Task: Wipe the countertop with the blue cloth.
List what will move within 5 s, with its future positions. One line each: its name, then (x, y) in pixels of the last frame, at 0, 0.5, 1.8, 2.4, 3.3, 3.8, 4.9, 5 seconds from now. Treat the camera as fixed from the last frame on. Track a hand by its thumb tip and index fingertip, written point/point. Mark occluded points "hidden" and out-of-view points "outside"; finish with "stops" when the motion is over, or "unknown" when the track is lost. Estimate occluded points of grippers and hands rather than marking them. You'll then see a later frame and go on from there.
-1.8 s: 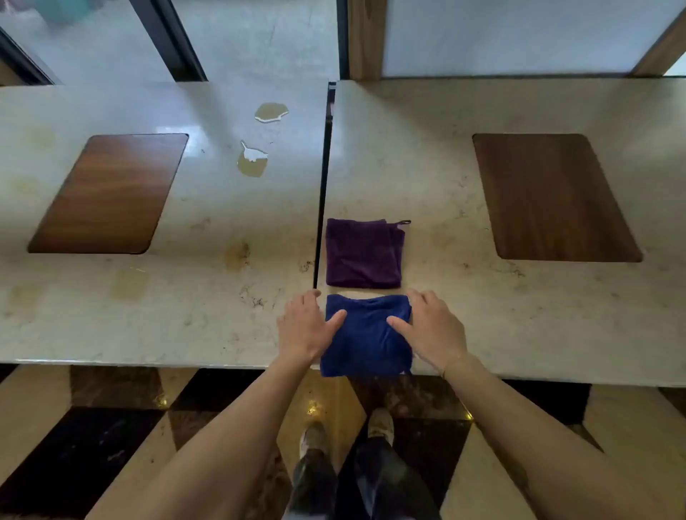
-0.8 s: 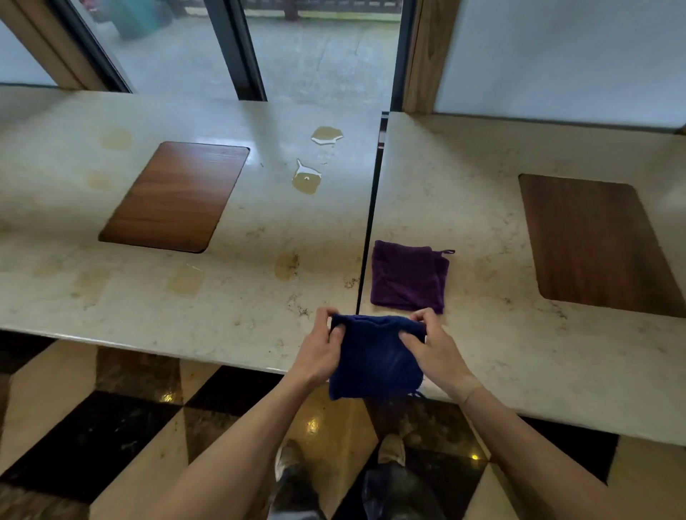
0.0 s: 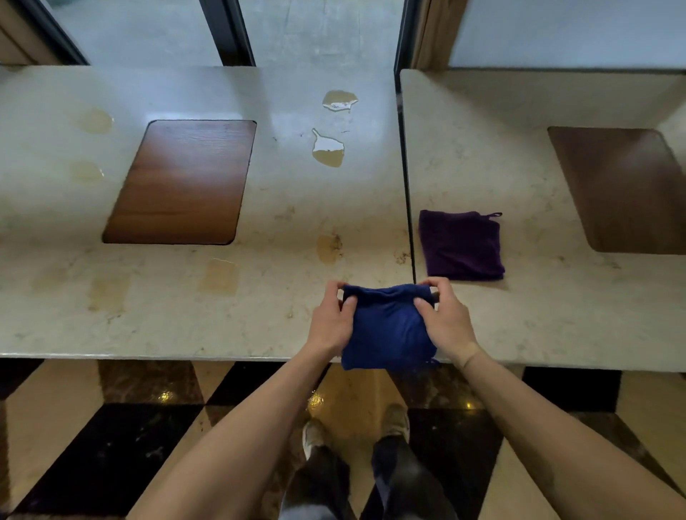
blue cloth: (388, 326) (379, 322) (375, 109) (341, 111) (329, 323) (328, 198) (281, 131) (281, 160)
left hand: (350, 292)/(350, 286) (331, 274)/(323, 262) (260, 188)/(250, 178) (260, 189)/(251, 175) (220, 215)/(220, 195) (214, 183)/(212, 170) stops
right hand: (419, 296)/(420, 282) (373, 321)/(385, 293) (348, 105)/(357, 90) (316, 115)/(314, 99) (295, 306)/(322, 283) (303, 178)/(330, 166) (256, 143)/(254, 122) (253, 168)/(251, 147)

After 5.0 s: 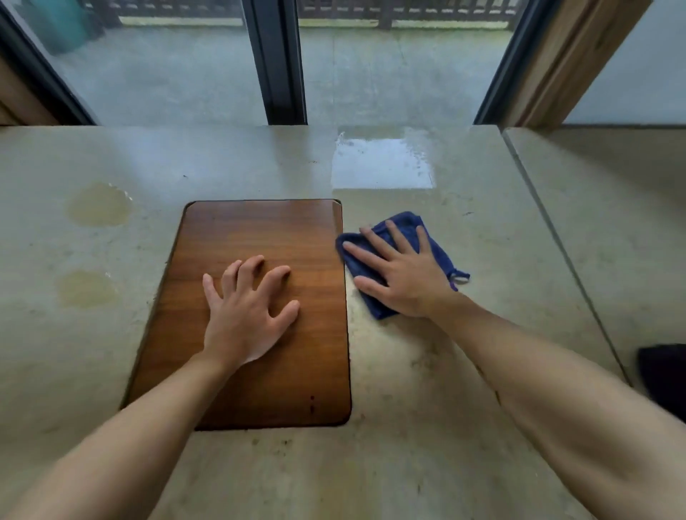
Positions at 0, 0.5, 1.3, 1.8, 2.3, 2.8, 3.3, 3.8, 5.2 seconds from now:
blue cloth: (398, 264) outside (348, 392) (352, 188) (327, 143) (296, 229) (240, 486) outside (270, 146)
left hand: (297, 302)/(287, 272) (240, 405)/(245, 357) (234, 316)/(239, 287) (237, 320)/(244, 287) (231, 309)/(231, 272) (166, 332)/(167, 291) (69, 412)/(120, 340) (84, 406)/(123, 342) (109, 368)/(127, 347)
right hand: (355, 277)/(347, 242) outside/(403, 472) (304, 349)/(343, 316) (317, 174)/(333, 151) (291, 147)/(290, 126) (259, 238)/(248, 208) (189, 486)/(203, 420) outside (239, 137)/(241, 123)

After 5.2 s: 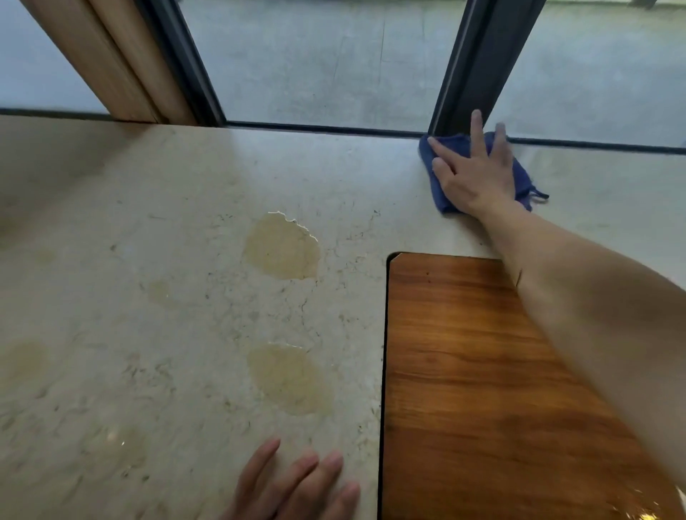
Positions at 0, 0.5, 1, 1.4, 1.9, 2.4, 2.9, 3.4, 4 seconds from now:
blue cloth: (475, 174) (450, 309) outside outside outside outside outside (383, 516) (401, 171)
left hand: (331, 502)/(345, 468) outside/(343, 480) outside outside outside/(163, 487) (128, 388)/(133, 336) (126, 379)/(132, 324) (124, 377)/(131, 319) (127, 376)/(132, 326)
right hand: (437, 160)/(433, 139) (403, 322)/(386, 283) outside outside outside outside outside (316, 454)/(390, 427) (358, 156)/(405, 137)

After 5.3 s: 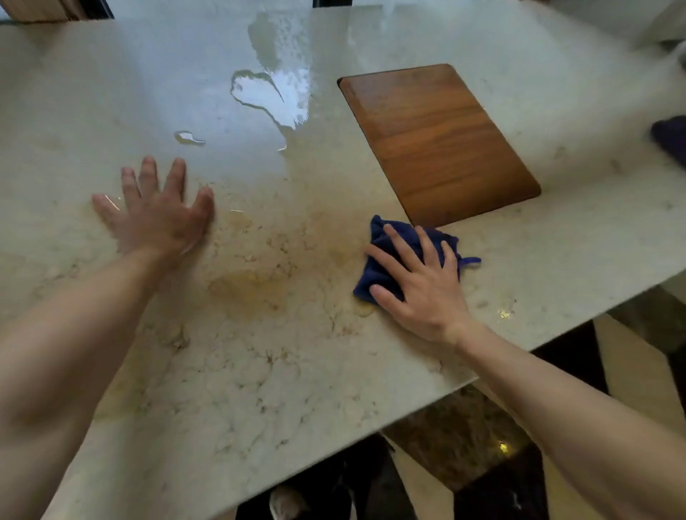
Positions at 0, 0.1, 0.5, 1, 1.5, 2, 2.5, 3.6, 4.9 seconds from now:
blue cloth: (408, 263) (422, 292) (400, 349) (338, 201) (294, 64) (224, 26) (261, 136) (305, 346) (168, 54)
left hand: (204, 190)/(178, 165) (205, 191)/(178, 164) (203, 189)/(177, 162) (205, 191)/(178, 162) (207, 201)/(181, 172) (206, 203)/(177, 171) (203, 187)/(175, 158) (182, 205)/(183, 171) (183, 220)/(171, 185)
right hand: (376, 288)/(374, 250) (386, 313)/(388, 271) (352, 332)/(383, 303) (292, 185)/(318, 162) (256, 57)/(272, 43) (200, 42)/(194, 27) (237, 156)/(219, 133) (243, 330)/(278, 293) (139, 67)/(130, 36)

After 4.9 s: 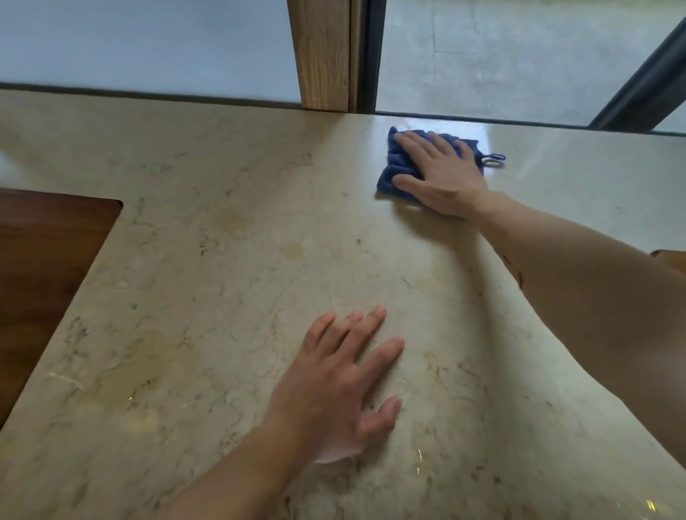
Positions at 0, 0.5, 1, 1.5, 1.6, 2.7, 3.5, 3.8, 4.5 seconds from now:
blue cloth: (431, 166) (435, 331) outside outside outside (395, 138) (336, 333) outside outside
left hand: (391, 400)/(389, 340) (362, 380)/(356, 349) (237, 441)/(241, 377) (214, 434)/(222, 358) (212, 435)/(221, 359) (216, 442)/(222, 371) (205, 436)/(219, 360) (200, 438)/(219, 361) (204, 438)/(219, 366)
right hand: (397, 177)/(398, 139) (392, 360)/(388, 294) outside outside outside (359, 140)/(379, 116) (291, 356)/(302, 295) outside/(277, 482) outside

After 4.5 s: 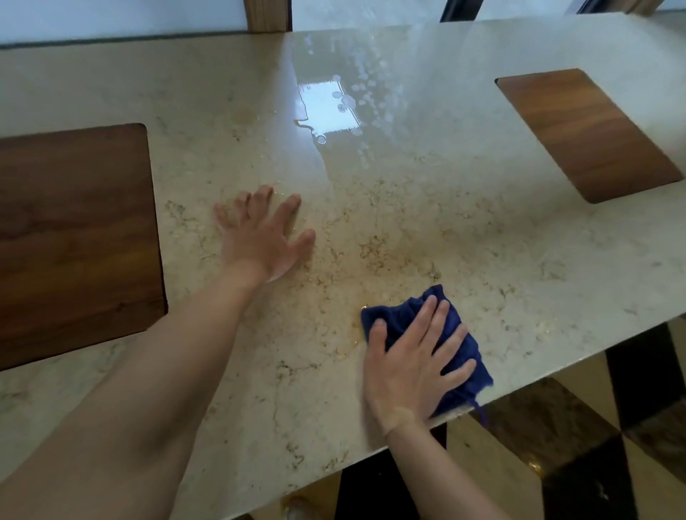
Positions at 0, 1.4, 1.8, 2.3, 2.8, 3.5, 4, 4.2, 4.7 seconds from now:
blue cloth: (427, 354) (273, 64) (298, 139) (374, 312) (391, 356) (296, 156) (253, 59) (223, 64) (236, 162)
left hand: (310, 230)/(294, 196) (306, 240)/(288, 203) (293, 227)/(278, 211) (216, 216)/(207, 196) (108, 226)/(85, 198) (103, 222)/(79, 197) (111, 228)/(89, 207) (105, 223)/(81, 196) (107, 221)/(81, 192)
right hand: (380, 316)/(431, 298) (252, 81)/(245, 56) (276, 161)/(263, 129) (344, 338)/(338, 281) (346, 369)/(370, 314) (256, 142)/(294, 121) (214, 53)/(236, 36) (197, 77)/(201, 50) (205, 180)/(203, 143)

